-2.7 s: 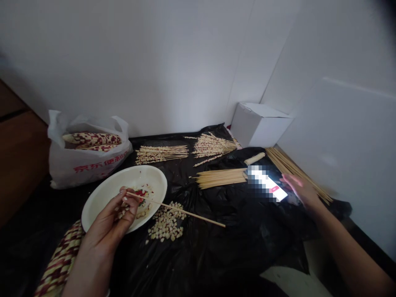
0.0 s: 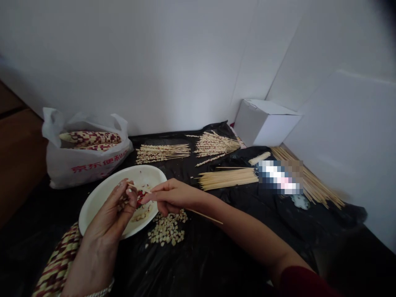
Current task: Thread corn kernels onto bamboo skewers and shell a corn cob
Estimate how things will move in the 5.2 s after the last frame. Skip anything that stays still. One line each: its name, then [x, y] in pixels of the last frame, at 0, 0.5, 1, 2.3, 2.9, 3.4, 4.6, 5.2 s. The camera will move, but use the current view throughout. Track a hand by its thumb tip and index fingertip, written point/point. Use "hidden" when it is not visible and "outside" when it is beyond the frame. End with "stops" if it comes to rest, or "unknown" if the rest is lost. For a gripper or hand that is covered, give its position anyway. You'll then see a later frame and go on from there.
bamboo skewer: [178, 205] [178, 213] [166, 227] [166, 231] [168, 229] [170, 228] [170, 218] [173, 213]
handful of corn kernels: [125, 200] [121, 205] [125, 208] [126, 208] [125, 209] [125, 209] [125, 207] [132, 205]
left hand: [126, 186]/[127, 181] [121, 190]/[122, 184] [123, 192]/[123, 186] [127, 192]/[124, 188] [123, 191]/[127, 185] [124, 192]/[125, 187] [129, 191]/[128, 188] [116, 189]/[144, 179]
right hand: [146, 200]/[144, 210] [150, 197]/[142, 206] [136, 211]/[131, 222] [139, 210]/[140, 225] [139, 210]/[132, 219] [140, 209]/[132, 220] [144, 206]/[145, 221] [149, 195]/[148, 208]

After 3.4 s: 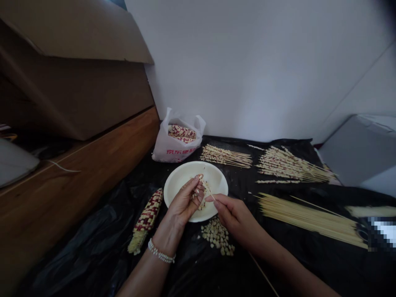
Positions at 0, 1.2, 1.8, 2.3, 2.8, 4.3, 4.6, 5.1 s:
bamboo skewer: [237, 235] [238, 225] [243, 222] [240, 223] [241, 218] [221, 227] stops
left hand: [198, 179]/[200, 176] [201, 180]/[202, 178] [194, 175]/[213, 174] [187, 183]/[194, 177] [196, 185]/[199, 175] [195, 178]/[194, 174] stops
right hand: [213, 202]/[203, 207] [216, 200]/[214, 214] [221, 192]/[219, 204] [218, 197]/[215, 204] [220, 196]/[215, 200] [208, 208]/[205, 215] stops

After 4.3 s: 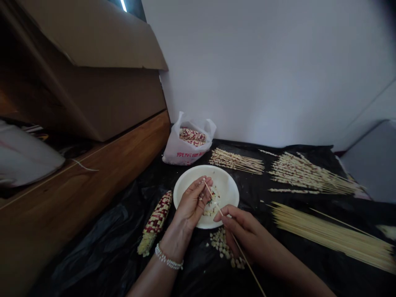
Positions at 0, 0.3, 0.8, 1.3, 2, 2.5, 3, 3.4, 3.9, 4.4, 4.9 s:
bamboo skewer: [234, 237] [233, 237] [233, 237] [235, 238] [240, 239] [241, 239] [246, 239] [249, 240] stops
handful of corn kernels: [202, 195] [202, 195] [202, 195] [202, 195] [203, 194] [206, 195] [213, 204] [217, 209] [200, 194] stops
left hand: [206, 182]/[205, 178] [205, 183]/[205, 178] [206, 183]/[204, 179] [203, 180]/[205, 177] [205, 180]/[205, 178] [206, 181]/[208, 179] [222, 191]/[222, 191] [229, 199]/[230, 201] [188, 176]/[203, 170] [204, 190]/[202, 175] [200, 182]/[204, 178]
right hand: [220, 215]/[217, 222] [219, 214]/[216, 220] [219, 213]/[216, 220] [220, 211]/[216, 218] [222, 211]/[216, 219] [222, 211]/[216, 217] [226, 206]/[221, 215] [227, 205]/[225, 216] [224, 211]/[221, 224] stops

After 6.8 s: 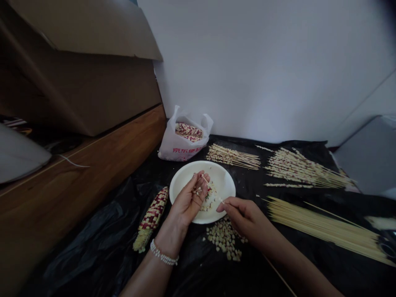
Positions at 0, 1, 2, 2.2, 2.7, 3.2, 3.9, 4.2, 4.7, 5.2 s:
handful of corn kernels: [197, 191] [210, 195] [199, 189] stops
left hand: [198, 176]/[202, 173] [212, 182]/[216, 180] [197, 176]/[198, 169] [199, 177]/[199, 170] [198, 183]/[203, 172] [197, 178]/[201, 172] [199, 182]/[202, 173] stops
right hand: [223, 206]/[217, 216] [224, 202]/[218, 211] [222, 207]/[217, 220] [221, 206]/[217, 218] [222, 206]/[218, 217] [222, 212]/[222, 226] [223, 210]/[222, 223] [224, 211]/[220, 223] [226, 207]/[221, 221] [225, 207]/[221, 219]

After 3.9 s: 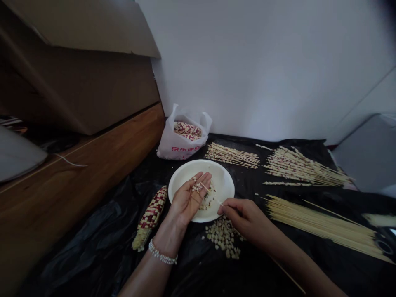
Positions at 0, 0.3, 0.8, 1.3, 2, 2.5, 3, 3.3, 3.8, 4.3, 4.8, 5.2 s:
bamboo skewer: [249, 235] [249, 236] [251, 234] [251, 234] [250, 235] [251, 236] [248, 234] [247, 235] [245, 231] [240, 225] [241, 222] [243, 223]
handful of corn kernels: [197, 187] [197, 187] [198, 189] [198, 190] [197, 191] [197, 192] [199, 192] [199, 191] [208, 197] [206, 195] [203, 192] [201, 190]
left hand: [198, 181]/[201, 172] [198, 179]/[199, 173] [200, 179]/[200, 171] [200, 179]/[201, 172] [198, 178]/[199, 173] [200, 179]/[200, 174] [200, 177]/[203, 172] [200, 177]/[202, 173] [210, 182]/[214, 180] [209, 182]/[212, 179] [206, 196]/[207, 178] [198, 180]/[206, 177]
right hand: [222, 209]/[221, 222] [223, 209]/[219, 221] [225, 206]/[220, 219] [224, 206]/[220, 217] [224, 207]/[220, 219] [223, 207]/[220, 220] [222, 206]/[219, 218] [222, 205]/[216, 215] [221, 201]/[218, 213] [221, 202]/[224, 216] [224, 200]/[221, 213] [225, 200]/[219, 212]

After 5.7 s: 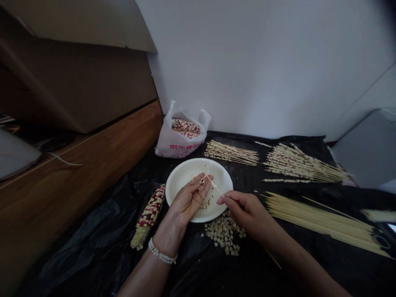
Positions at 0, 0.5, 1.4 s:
left hand: [203, 184]/[203, 173] [194, 176]/[195, 170] [193, 182]/[194, 168]
right hand: [223, 199]/[217, 208] [223, 200]/[218, 212] [223, 206]/[220, 219]

